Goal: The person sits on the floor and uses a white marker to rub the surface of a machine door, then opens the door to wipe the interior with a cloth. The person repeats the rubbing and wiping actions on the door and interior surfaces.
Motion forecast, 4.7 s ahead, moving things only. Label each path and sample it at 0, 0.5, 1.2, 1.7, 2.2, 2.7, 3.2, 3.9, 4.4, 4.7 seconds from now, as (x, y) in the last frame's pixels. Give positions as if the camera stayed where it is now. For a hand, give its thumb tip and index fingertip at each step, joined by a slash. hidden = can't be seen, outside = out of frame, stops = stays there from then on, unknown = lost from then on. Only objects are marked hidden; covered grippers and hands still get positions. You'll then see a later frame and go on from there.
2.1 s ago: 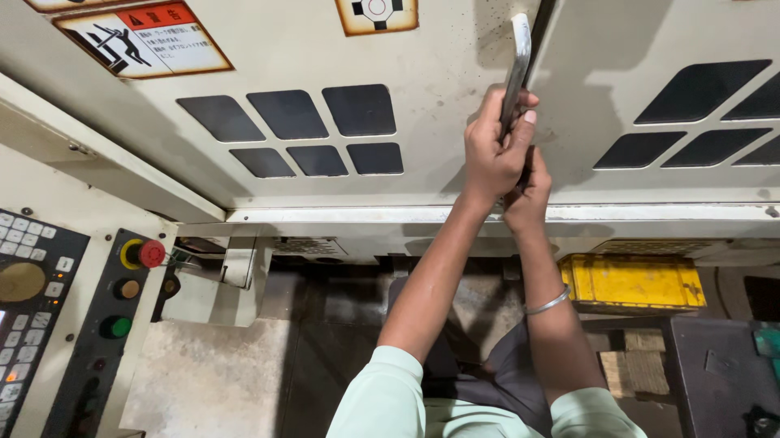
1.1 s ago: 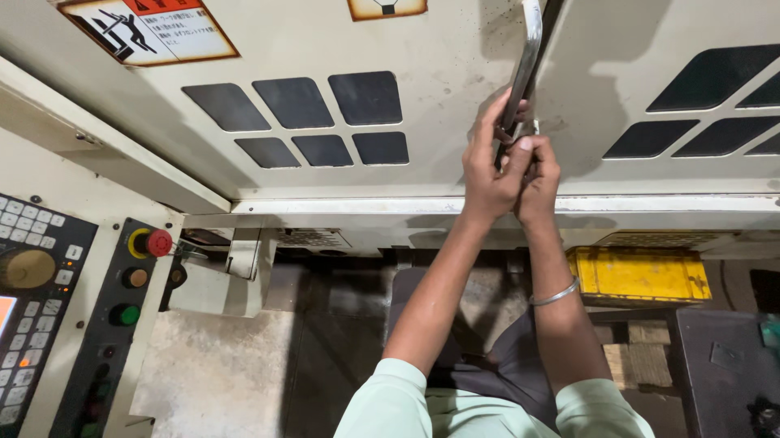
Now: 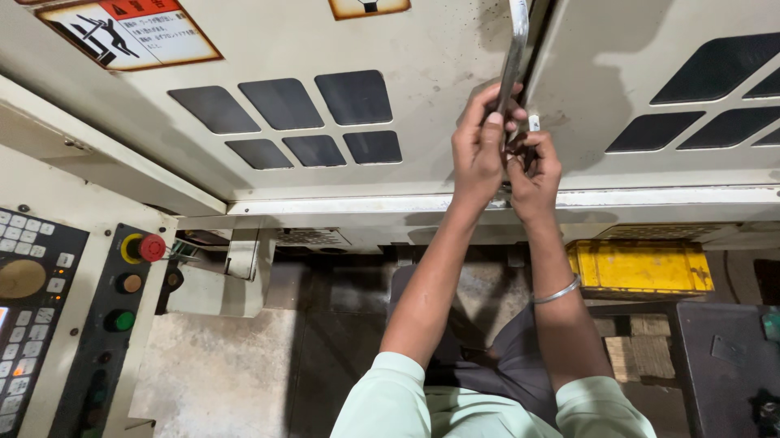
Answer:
cream sliding machine door with long metal handle and red warning labels: (319, 85) (323, 90) (318, 94) (304, 95) stops
left hand: (498, 112)/(512, 89) (501, 96)/(516, 73) (501, 97)/(523, 91) (477, 102)/(501, 96) (490, 102)/(514, 91) (491, 101)/(515, 90) (483, 102)/(505, 90) (488, 101)/(506, 90) stops

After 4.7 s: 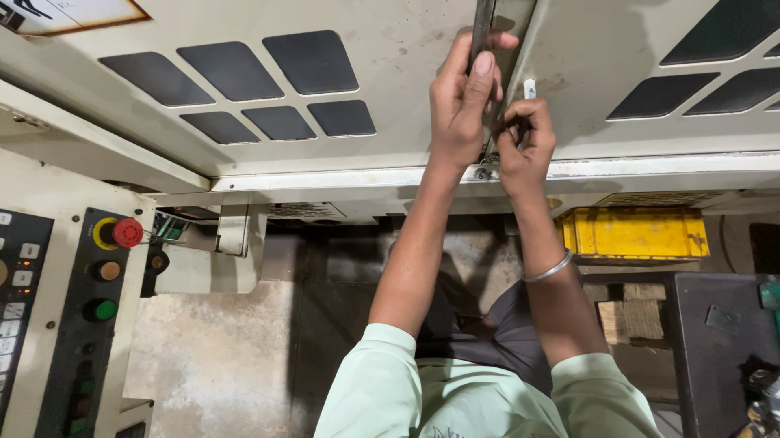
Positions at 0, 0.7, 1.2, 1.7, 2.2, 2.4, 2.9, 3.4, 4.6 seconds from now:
cream sliding machine door with long metal handle and red warning labels: (271, 51) (270, 52) (272, 51) (267, 30) outside outside (189, 0) (184, 30) (196, 13)
left hand: (485, 57)/(506, 47) (493, 59)/(506, 44) (504, 62)/(506, 45) (510, 64)/(511, 47) (520, 66)/(520, 52) (514, 65)/(515, 53) (485, 57)/(484, 50) (417, 62)/(439, 75) (474, 65)/(469, 72)
right hand: (502, 127)/(511, 120) (503, 128)/(511, 120) (504, 125)/(511, 120) (504, 126)/(511, 121) (505, 126)/(510, 118) (500, 124)/(506, 117) (490, 121)/(491, 114) (459, 125)/(456, 124) (483, 98)/(488, 107)

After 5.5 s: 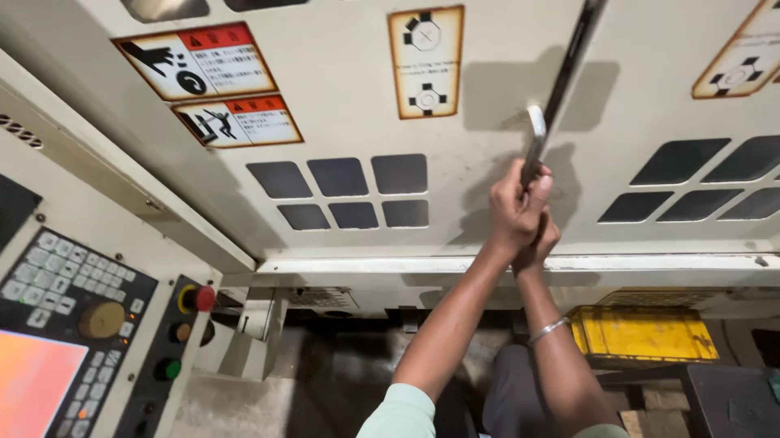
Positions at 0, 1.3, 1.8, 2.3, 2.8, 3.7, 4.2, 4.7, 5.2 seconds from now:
cream sliding machine door with long metal handle and red warning labels: (363, 124) (373, 146) (374, 146) (374, 147) (374, 145) (373, 151) stops

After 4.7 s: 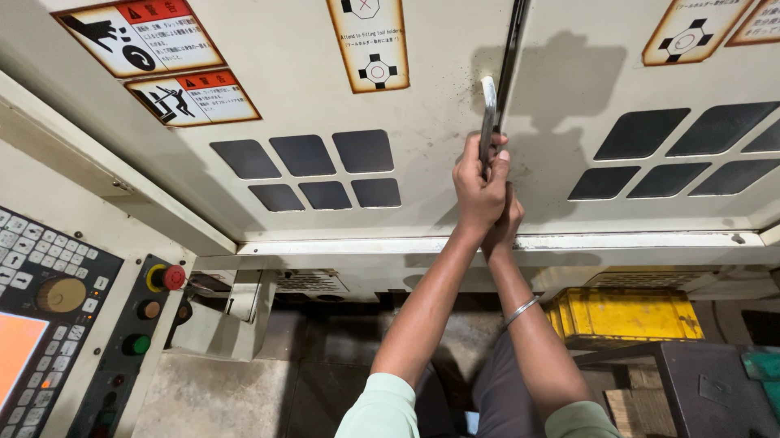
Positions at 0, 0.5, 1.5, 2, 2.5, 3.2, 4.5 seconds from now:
cream sliding machine door with long metal handle and red warning labels: (324, 114) (324, 115) (326, 114) (326, 117) (325, 119) (324, 126) (320, 130)
left hand: (503, 154)/(501, 142) (503, 154)/(501, 139) (505, 151)/(504, 114) (505, 152)/(503, 115) (504, 152)/(506, 143) (499, 152)/(501, 145) (492, 152)/(492, 147)
right hand: (482, 189)/(489, 182) (481, 190)/(490, 180) (486, 191)/(495, 185) (487, 190)/(495, 182) (486, 190)/(494, 182) (489, 191)/(496, 191) (498, 195)/(501, 196)

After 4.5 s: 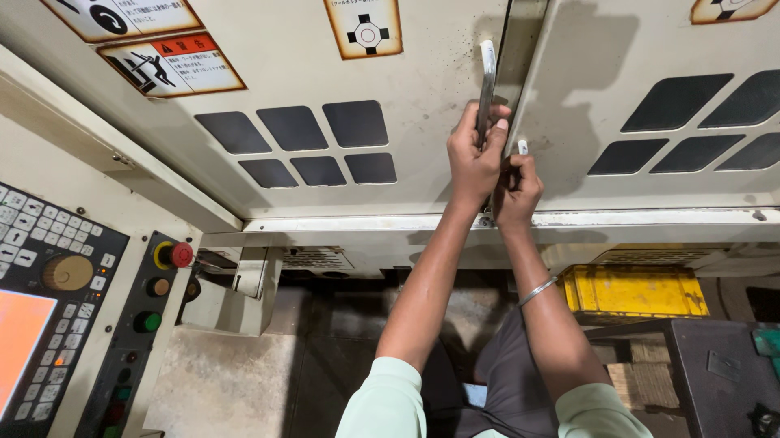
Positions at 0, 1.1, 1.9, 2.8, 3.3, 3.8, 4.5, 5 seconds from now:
right hand: (505, 167)/(508, 169) (505, 170)/(507, 169) (504, 169)/(507, 169) (504, 168)/(507, 169) (504, 168)/(506, 169) (504, 168)/(506, 170) (495, 185)/(504, 158) (434, 249)/(439, 258)

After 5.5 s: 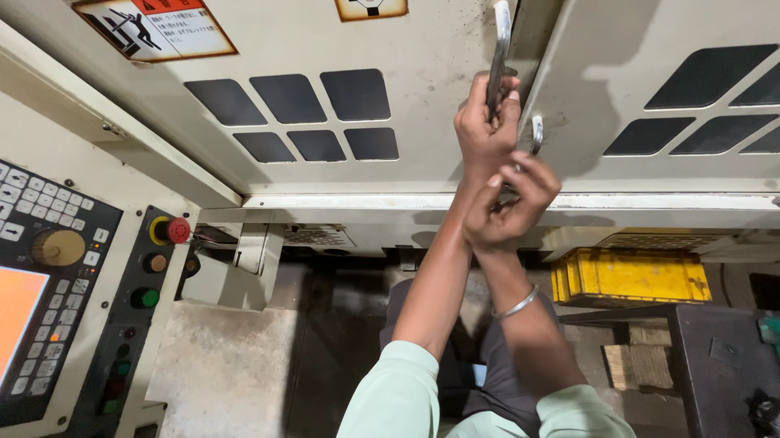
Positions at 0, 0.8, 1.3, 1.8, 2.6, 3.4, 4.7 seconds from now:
right hand: (498, 175)/(508, 170) (508, 128)/(512, 133) (517, 134)/(517, 139) stops

